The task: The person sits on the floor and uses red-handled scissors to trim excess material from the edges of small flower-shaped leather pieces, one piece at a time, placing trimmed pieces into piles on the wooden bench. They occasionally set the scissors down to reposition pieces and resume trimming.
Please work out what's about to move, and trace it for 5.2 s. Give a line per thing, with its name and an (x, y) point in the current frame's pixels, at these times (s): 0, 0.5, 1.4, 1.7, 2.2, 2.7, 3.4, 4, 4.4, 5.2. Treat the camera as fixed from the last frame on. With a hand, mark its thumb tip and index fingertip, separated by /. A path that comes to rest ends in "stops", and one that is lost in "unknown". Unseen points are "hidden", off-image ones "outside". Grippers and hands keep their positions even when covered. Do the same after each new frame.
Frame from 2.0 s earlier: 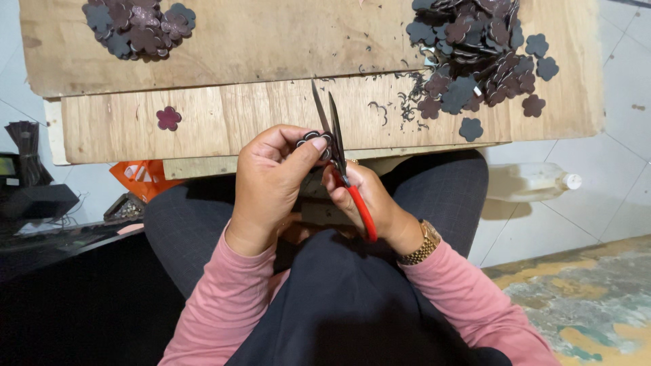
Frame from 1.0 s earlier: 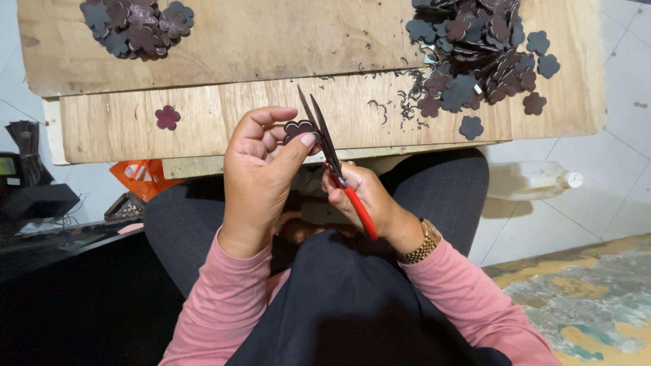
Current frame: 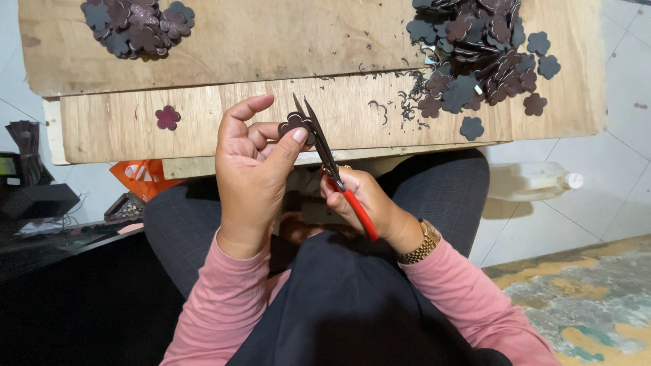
red-handled scissors: (335, 177) (335, 177) (338, 177) (377, 141) (380, 139) (369, 134) (336, 168) (334, 170) (335, 172) (402, 124)
dark brown leather flower: (297, 129) (297, 128) (303, 131) (311, 130) (309, 141) (305, 128) (316, 128) (313, 137) stops
left hand: (297, 134)/(271, 98) (297, 133)/(264, 95) (299, 137)/(272, 100) (303, 136)/(278, 97) (304, 147)/(285, 106) (301, 136)/(282, 97) (312, 136)/(289, 100) (310, 145)/(291, 105) (307, 143)/(292, 107) (262, 116)/(315, 116)
right hand: (329, 200)/(330, 198) (329, 200)/(330, 200) (337, 203)/(326, 192) (334, 169)/(339, 156) (327, 153)/(341, 146) (329, 157)/(339, 147) (312, 202)/(312, 174) (321, 199)/(315, 176) (329, 201)/(319, 177) (390, 137)/(372, 135)

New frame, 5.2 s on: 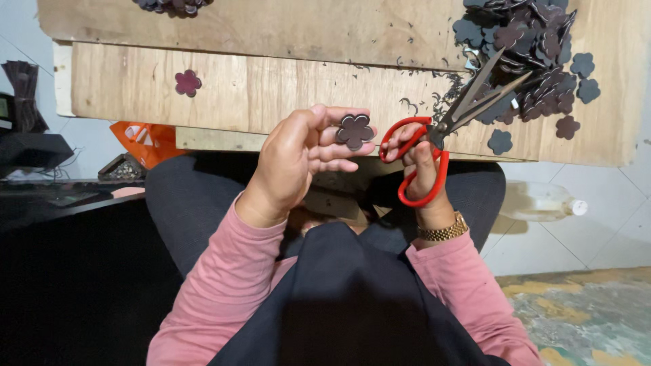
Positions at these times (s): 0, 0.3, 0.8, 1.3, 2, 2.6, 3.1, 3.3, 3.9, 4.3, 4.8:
red-handled scissors: (437, 133) (452, 122) (460, 119) (461, 118) (366, 195) (368, 198) (368, 199) (369, 197) (374, 189) stops
dark brown leather flower: (354, 131) (357, 122) (358, 102) (355, 99) (353, 147) (357, 153) (355, 153) (354, 152) (364, 139) stops
left hand: (310, 107)/(360, 114) (357, 129)/(364, 111) (367, 110)/(349, 78) (361, 104)/(356, 95) (348, 159)/(348, 137) (351, 167)/(337, 138) (350, 166)/(335, 137) (348, 162)/(334, 131) (352, 154)/(350, 143) (354, 156)/(356, 161) (360, 158)/(360, 159)
right hand: (424, 145)/(404, 138) (438, 131)/(414, 130) (439, 128)/(421, 125) (437, 127)/(422, 124) (354, 236)/(335, 183) (357, 238)/(345, 198) (366, 237)/(351, 205) (366, 233)/(354, 206) (373, 216)/(350, 201) stops

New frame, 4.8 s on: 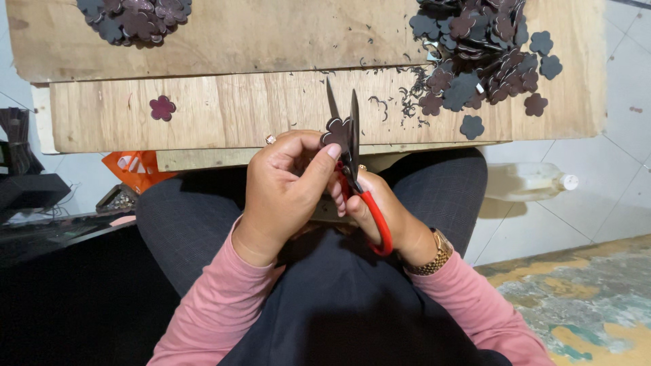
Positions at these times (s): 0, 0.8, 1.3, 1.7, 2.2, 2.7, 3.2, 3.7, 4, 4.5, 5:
red-handled scissors: (352, 179) (343, 188) (347, 186) (350, 186) (352, 186) (351, 184) (349, 184) (342, 182) (339, 174) (358, 123) (343, 118)
dark brown leather flower: (339, 135) (322, 144) (326, 145) (329, 144) (331, 145) (332, 143) (330, 142) (323, 140) (300, 129) (290, 143) (261, 147)
left hand: (335, 152)/(336, 153) (314, 158)/(316, 159) (318, 159)/(316, 163) (319, 160)/(317, 164) (322, 159)/(320, 163) (324, 158)/(322, 162) (322, 156)/(320, 155) (316, 154)/(316, 153) (292, 147)/(294, 143) (284, 156)/(280, 143) (252, 154)/(255, 144)
right hand: (354, 207)/(334, 193) (349, 222)/(332, 206) (362, 216)/(336, 212) (364, 215)/(341, 212) (365, 216)/(344, 212) (360, 214)/(344, 211) (356, 213)/(340, 206) (342, 210)/(334, 205) (340, 205)/(320, 194) (302, 155)/(319, 140) (288, 153)/(303, 142)

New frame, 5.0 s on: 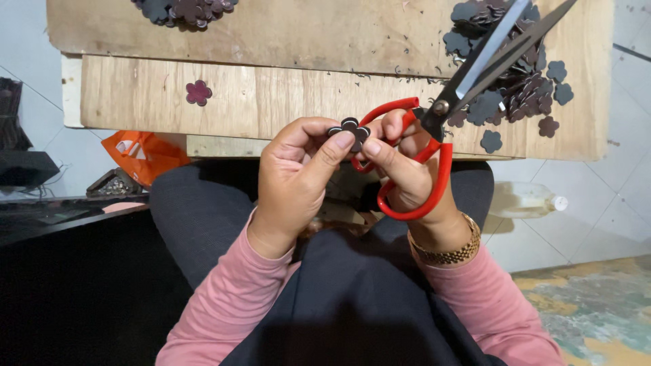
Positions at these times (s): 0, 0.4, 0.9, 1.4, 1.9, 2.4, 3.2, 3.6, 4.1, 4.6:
red-handled scissors: (435, 114) (390, 144) (358, 179) (358, 183) (359, 181) (376, 168) (445, 166) (470, 144) (386, 177) (377, 186)
dark brown leather flower: (349, 134) (333, 125) (340, 134) (346, 140) (347, 141) (347, 133) (373, 153) (366, 147) (355, 137) (370, 139)
left hand: (345, 139)/(346, 131) (325, 136)/(328, 119) (337, 147)/(328, 115) (343, 154)/(328, 117) (344, 153)/(330, 117) (343, 148)/(331, 126) (370, 155)/(368, 156) (363, 147)/(367, 139) (347, 143)/(348, 130) (355, 148)/(335, 130)
right hand: (372, 143)/(389, 134) (352, 174)/(361, 157) (335, 214)/(326, 170) (336, 211)/(330, 178) (350, 203)/(344, 192) (369, 192)/(348, 178) (384, 169)/(407, 156) (406, 154)/(421, 145) (365, 208)/(362, 166) (363, 216)/(352, 187)

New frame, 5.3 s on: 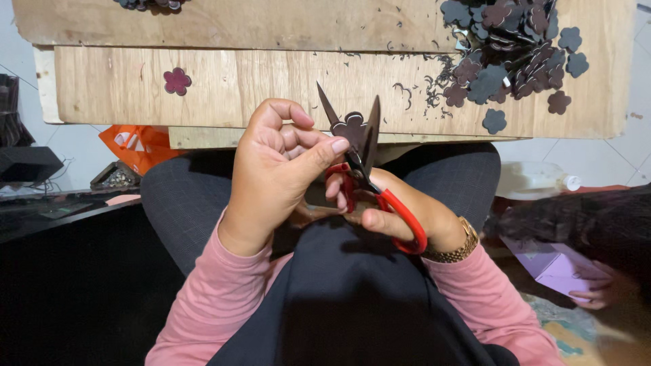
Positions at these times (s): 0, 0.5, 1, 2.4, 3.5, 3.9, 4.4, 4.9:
red-handled scissors: (362, 177) (364, 178) (364, 176) (427, 128) (471, 70) stops
dark brown leather flower: (351, 131) (358, 136) (358, 134) (362, 126) (323, 64) (313, 58) (346, 72) (349, 76)
left hand: (334, 144)/(308, 123) (341, 148)/(313, 127) (344, 147)/(312, 134) (349, 139)/(343, 128) (298, 85)/(314, 51) (299, 71)/(305, 48) (342, 88)/(339, 48) (350, 95)/(342, 52)
right hand: (365, 221)/(334, 196) (358, 224)/(336, 187) (369, 218)/(338, 191) (371, 150)/(380, 134) (455, 74)/(439, 78) (447, 70)/(436, 72) stops

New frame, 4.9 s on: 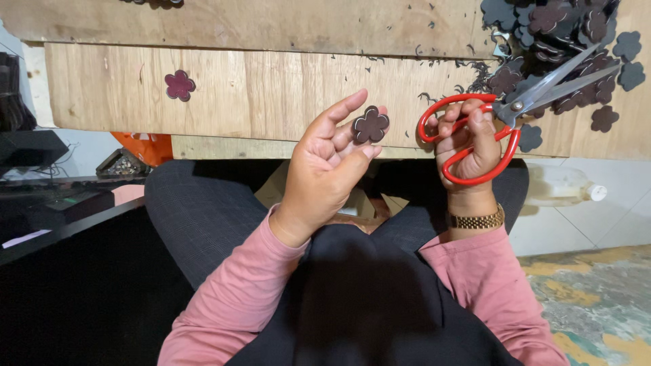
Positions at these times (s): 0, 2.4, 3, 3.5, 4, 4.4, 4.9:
red-handled scissors: (511, 109) (596, 172) outside outside outside outside outside
dark brown leather flower: (482, 116) (482, 116) (482, 116) (482, 116) (482, 116) (474, 128) (434, 95)
left hand: (370, 148)/(364, 95) outside (538, 157)/(525, 90) (580, 111)/(578, 75) (579, 110)/(591, 95) (549, 185)/(549, 162) (511, 212)/(515, 195)
right hand: (480, 112)/(470, 109) (566, 159)/(538, 162) outside outside outside (599, 177)/(602, 169) (631, 233)/outside

